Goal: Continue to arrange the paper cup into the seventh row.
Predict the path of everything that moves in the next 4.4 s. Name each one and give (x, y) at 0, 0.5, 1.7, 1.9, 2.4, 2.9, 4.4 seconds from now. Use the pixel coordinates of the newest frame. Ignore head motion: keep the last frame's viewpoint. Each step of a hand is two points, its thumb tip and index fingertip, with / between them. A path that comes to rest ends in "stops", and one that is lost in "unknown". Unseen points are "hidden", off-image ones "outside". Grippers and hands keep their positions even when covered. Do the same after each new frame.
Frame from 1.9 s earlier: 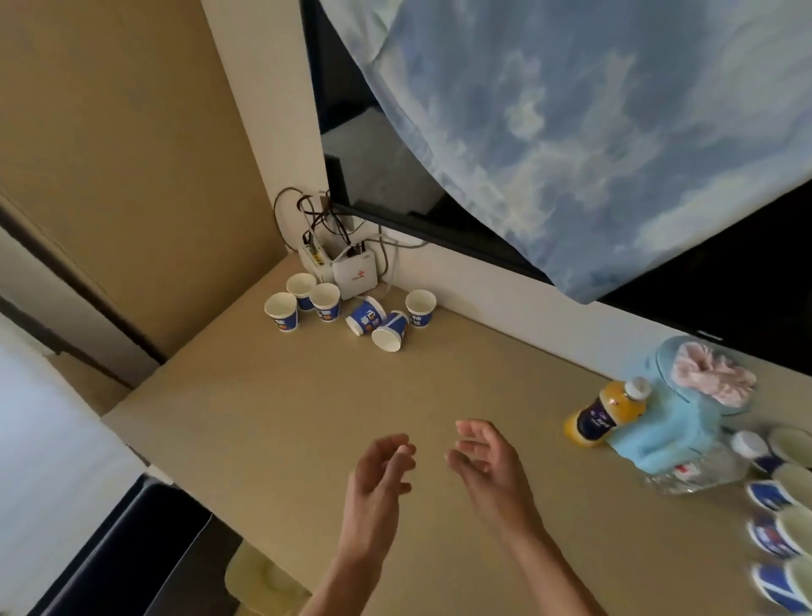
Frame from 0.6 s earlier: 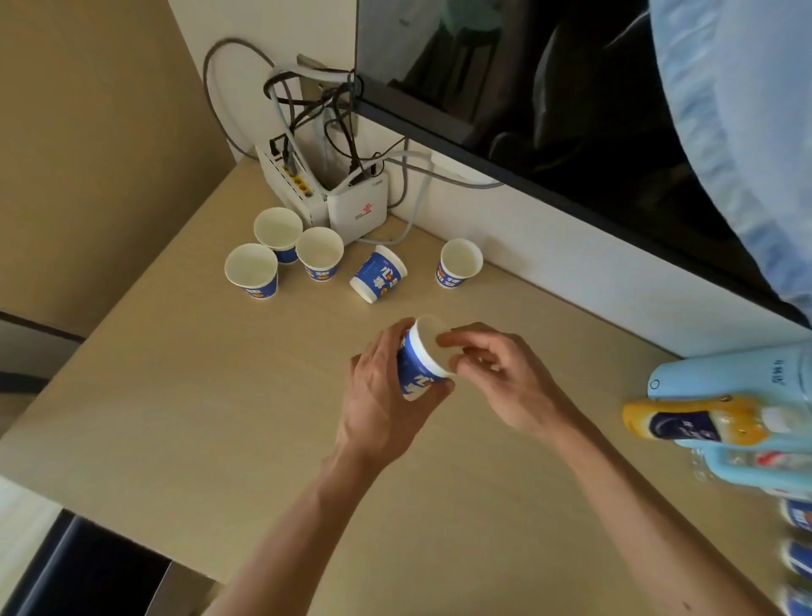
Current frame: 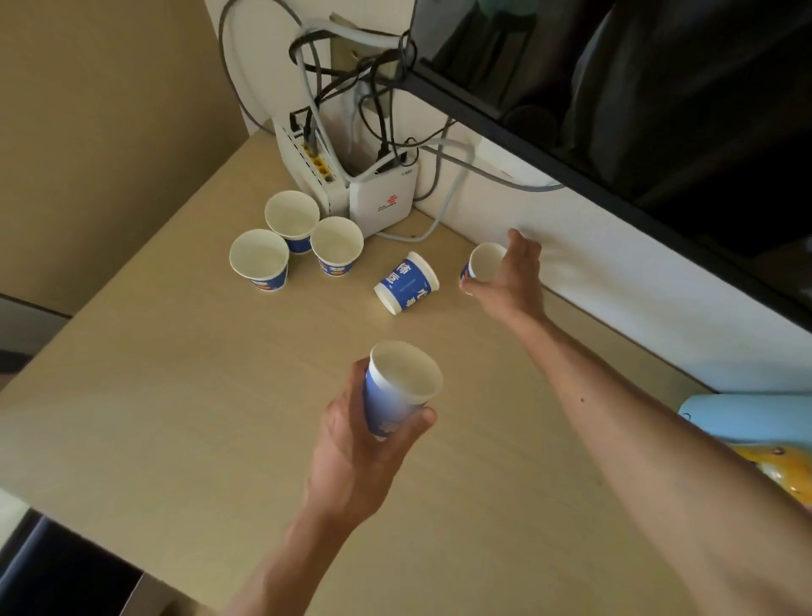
blue and white paper cup: (398, 386) (401, 376) outside outside outside outside outside
blue and white paper cup: (483, 265) (510, 325) outside outside outside outside outside
left hand: (428, 413)/(400, 381) (433, 392)/(407, 363) outside outside outside outside outside
right hand: (459, 283)/(510, 233) (493, 326)/(522, 298) outside outside outside outside outside

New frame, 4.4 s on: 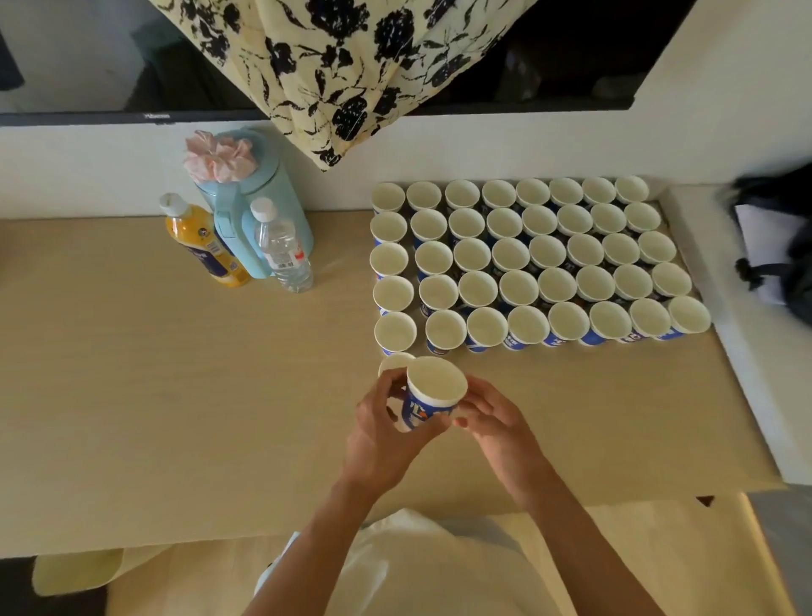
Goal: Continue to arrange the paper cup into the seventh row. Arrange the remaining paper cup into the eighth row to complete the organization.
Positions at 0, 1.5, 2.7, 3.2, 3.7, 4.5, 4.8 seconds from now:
blue and white paper cup: (431, 390) (452, 372) stops
left hand: (450, 420)/(421, 377) (394, 417)/(381, 384) (131, 516)/(116, 492) outside outside outside outside
right hand: (462, 421)/(454, 381) (446, 400)/(463, 355) (193, 447)/(195, 417) (2, 401)/(8, 375) outside outside outside

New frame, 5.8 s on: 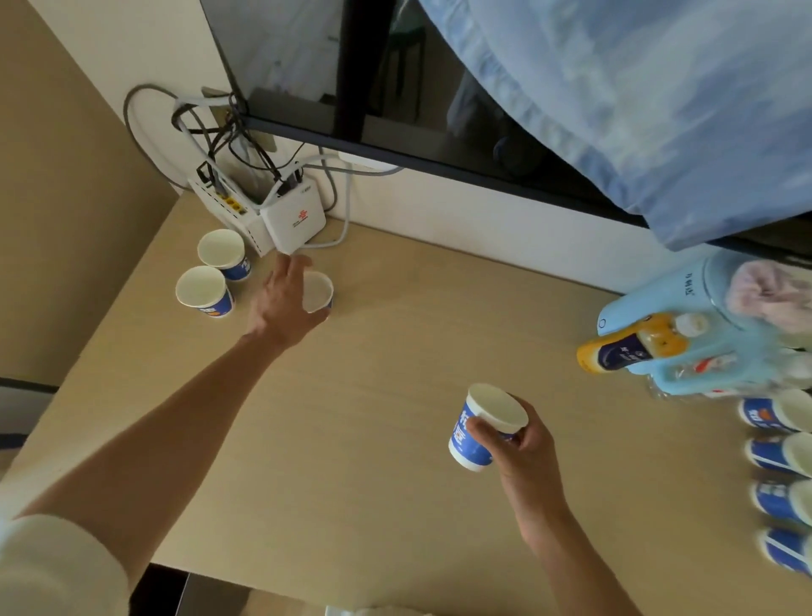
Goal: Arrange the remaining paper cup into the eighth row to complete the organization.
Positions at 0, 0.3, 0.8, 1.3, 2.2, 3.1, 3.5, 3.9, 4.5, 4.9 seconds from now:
blue and white paper cup: (485, 427) (535, 450) outside outside outside outside outside stops
blue and white paper cup: (315, 293) (408, 362) outside outside outside outside outside outside outside outside
left hand: (330, 312)/(306, 267) (435, 390)/(393, 331) outside/(711, 594) outside outside outside outside outside outside outside
right hand: (470, 427)/(484, 396) (516, 462)/(541, 419) outside/(796, 615) outside outside outside outside outside outside outside

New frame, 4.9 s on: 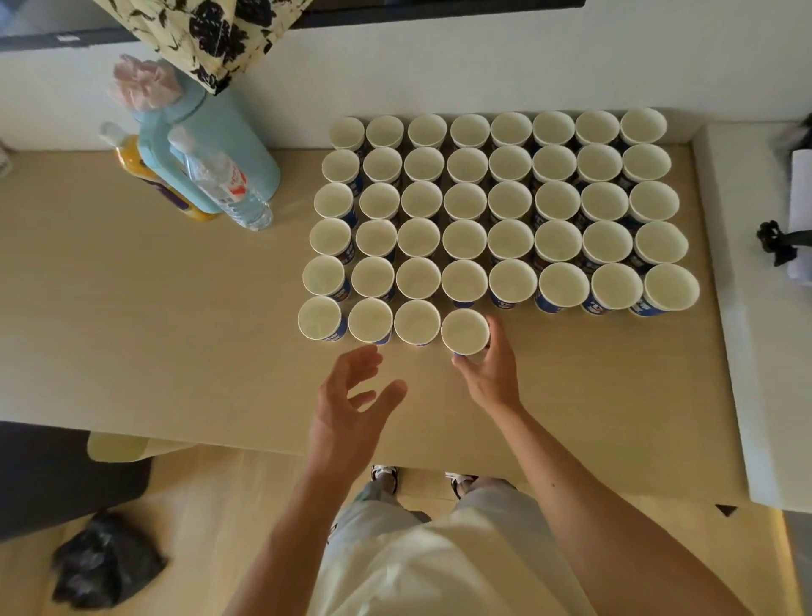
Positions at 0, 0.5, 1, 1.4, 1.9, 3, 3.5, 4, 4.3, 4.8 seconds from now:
left hand: (404, 383)/(380, 352) (401, 382)/(383, 355) (299, 379)/(284, 353) (22, 493)/outside outside outside outside outside outside outside
right hand: (453, 357)/(474, 322) (470, 361)/(500, 323) (373, 325)/(384, 283) (110, 433)/(100, 387) outside outside outside outside outside outside

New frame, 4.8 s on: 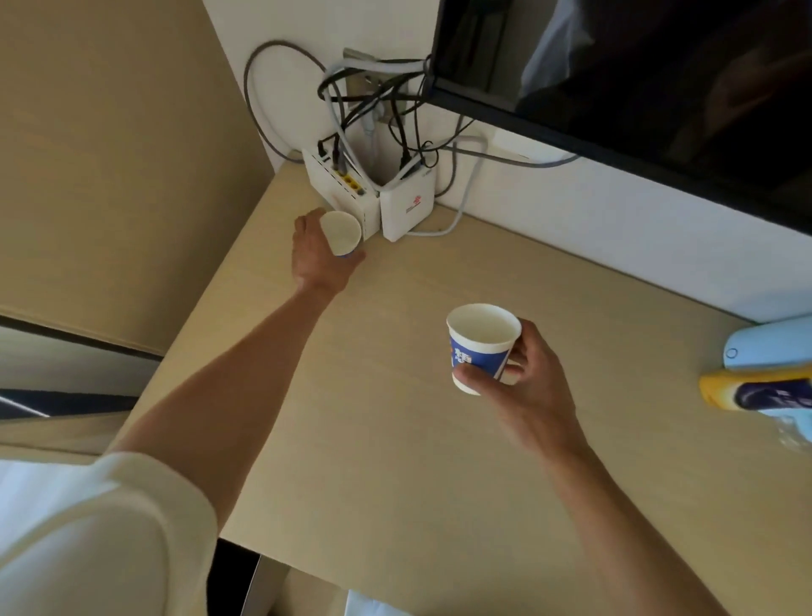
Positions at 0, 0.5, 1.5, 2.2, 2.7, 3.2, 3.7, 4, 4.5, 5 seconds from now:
blue and white paper cup: (481, 345) (551, 392) outside outside outside outside outside outside outside outside
blue and white paper cup: (340, 235) (416, 332) outside outside outside outside outside outside outside outside
left hand: (362, 254)/(321, 214) (447, 353)/(394, 301) outside outside outside outside outside outside outside outside
right hand: (457, 371)/(484, 324) (520, 416)/(551, 373) outside outside outside outside outside outside outside outside

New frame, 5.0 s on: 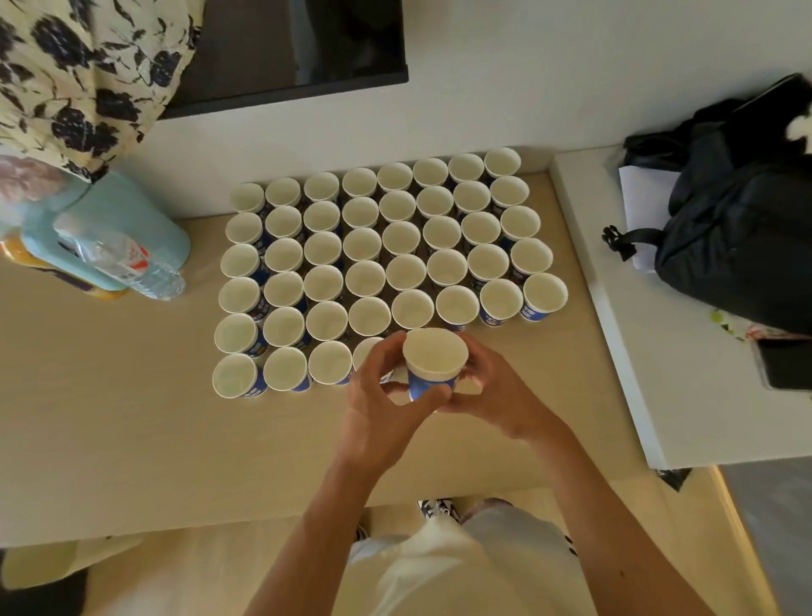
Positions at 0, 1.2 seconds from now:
blue and white paper cup: (434, 363) (470, 347)
left hand: (443, 387)/(414, 336) (412, 383)/(390, 356)
right hand: (429, 400)/(431, 339) (461, 373)/(477, 336)

